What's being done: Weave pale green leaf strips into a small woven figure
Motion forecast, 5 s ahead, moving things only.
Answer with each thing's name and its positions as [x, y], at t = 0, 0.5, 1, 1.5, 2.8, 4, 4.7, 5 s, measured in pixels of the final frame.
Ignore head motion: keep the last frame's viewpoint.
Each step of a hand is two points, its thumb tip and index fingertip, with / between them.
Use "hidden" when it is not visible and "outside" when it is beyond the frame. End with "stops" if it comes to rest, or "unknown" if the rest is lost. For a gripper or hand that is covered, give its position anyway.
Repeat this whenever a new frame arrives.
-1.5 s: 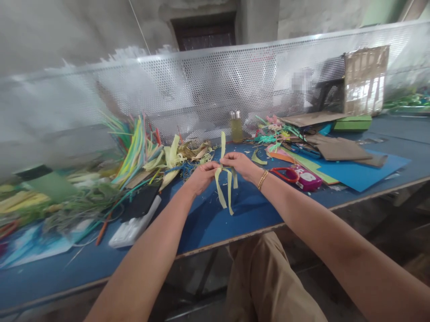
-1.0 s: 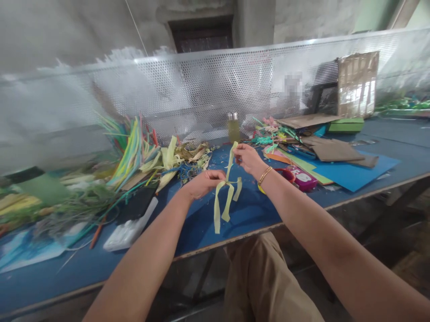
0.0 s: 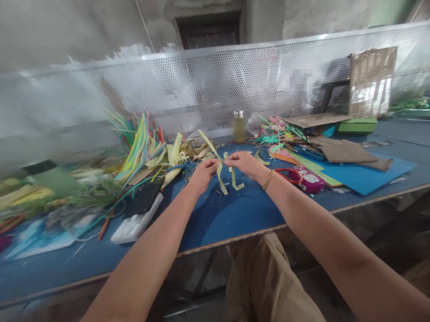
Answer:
pale green woven leaf strips: [223, 164] [220, 162] [217, 161] [205, 159] [221, 161] [222, 161] [222, 161] [220, 165]
left hand: [223, 164]/[220, 165] [222, 162]/[216, 163] [217, 159]/[212, 161] [198, 150]/[194, 156] [225, 166]/[220, 165] stops

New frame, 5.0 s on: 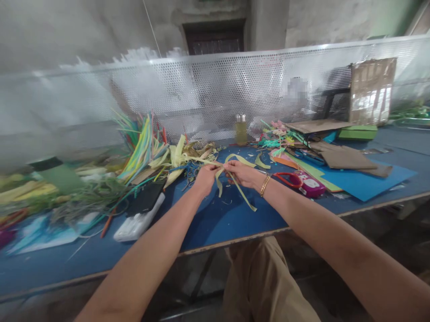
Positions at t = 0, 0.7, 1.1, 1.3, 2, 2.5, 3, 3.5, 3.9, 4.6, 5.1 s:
pale green woven leaf strips: [223, 167] [224, 165] [223, 167] [224, 167] [229, 172] [220, 162] [220, 162] [220, 162] [220, 162] [223, 164] [218, 159]
left hand: [228, 168]/[225, 169] [225, 167]/[223, 164] [224, 166]/[224, 166] [226, 166]/[225, 167] [222, 178]/[224, 178] [217, 156]/[213, 164] [241, 174]/[236, 174] [227, 161]/[226, 170] [208, 167]/[208, 174] [227, 170]/[226, 173] [222, 164]/[220, 168]
right hand: [223, 165]/[228, 167] [245, 158]/[248, 157] [250, 154]/[255, 152] [248, 156]/[252, 153] [242, 156]/[245, 153] [241, 154]/[242, 149] [234, 152]/[227, 155] [247, 143]/[246, 143] [241, 149]/[241, 147] [229, 174]/[231, 177] [231, 169]/[228, 169]

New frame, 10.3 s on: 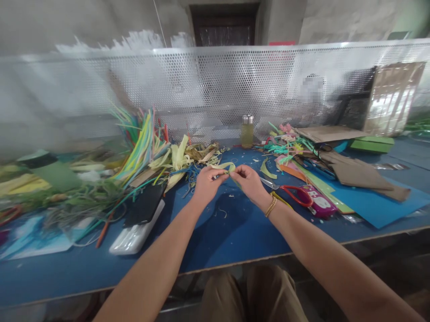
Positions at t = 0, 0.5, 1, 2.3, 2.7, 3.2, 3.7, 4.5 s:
right hand: [230, 173]/[235, 177] [231, 174]/[235, 177] [233, 171]/[237, 174] [233, 169]/[237, 172] [234, 169]/[236, 170] [241, 169]/[246, 166] [234, 176]/[227, 175] [230, 176]/[233, 180]

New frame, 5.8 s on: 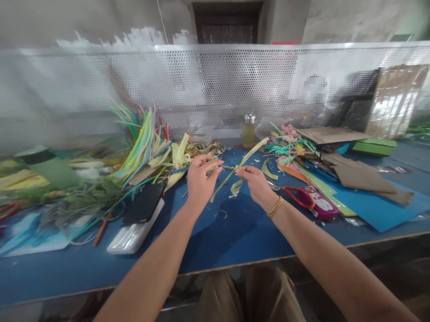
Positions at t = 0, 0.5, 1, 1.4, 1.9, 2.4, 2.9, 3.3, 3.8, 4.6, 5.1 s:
pale green woven leaf strips: [234, 170] [232, 170] [231, 171] [224, 168] [222, 169] [225, 173] [226, 176] [228, 176] stops
left hand: [223, 169]/[224, 163] [231, 174]/[233, 171] [232, 173]/[230, 170] [223, 168]/[220, 168] [220, 170]/[217, 169] [225, 175]/[223, 175] [227, 173]/[226, 173] [229, 173]/[229, 173] [229, 172]/[231, 174] [231, 174]/[228, 174] [229, 173]/[226, 174]
right hand: [235, 171]/[239, 175] [234, 172]/[239, 179] [232, 173]/[236, 178] [231, 176]/[235, 172] [231, 178]/[226, 174] [231, 174]/[233, 185] [226, 177]/[230, 186] [228, 177]/[230, 185] [231, 175]/[233, 182] [231, 173]/[235, 180] [233, 174]/[234, 177]

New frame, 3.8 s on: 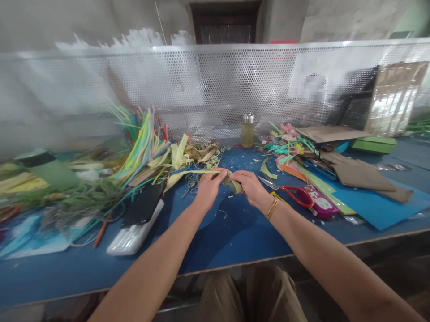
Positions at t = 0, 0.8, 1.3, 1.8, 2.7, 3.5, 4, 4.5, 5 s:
pale green woven leaf strips: [228, 175] [230, 175] [229, 173] [229, 174] [238, 198] [231, 184] [232, 187] [233, 196] [238, 184]
left hand: [228, 172]/[229, 174] [230, 174]/[227, 174] [228, 173]/[225, 173] [229, 174]/[227, 175] [239, 197]/[234, 196] [234, 178]/[229, 185] [235, 183]/[234, 189] [244, 198]/[240, 195] [242, 183]/[240, 183]
right hand: [230, 175]/[232, 182] [230, 173]/[234, 180] [232, 174]/[233, 176] [233, 172]/[234, 174] [257, 155]/[258, 160] [232, 177]/[235, 182] [235, 173]/[238, 178] [225, 185]/[226, 187] [237, 169]/[240, 172]

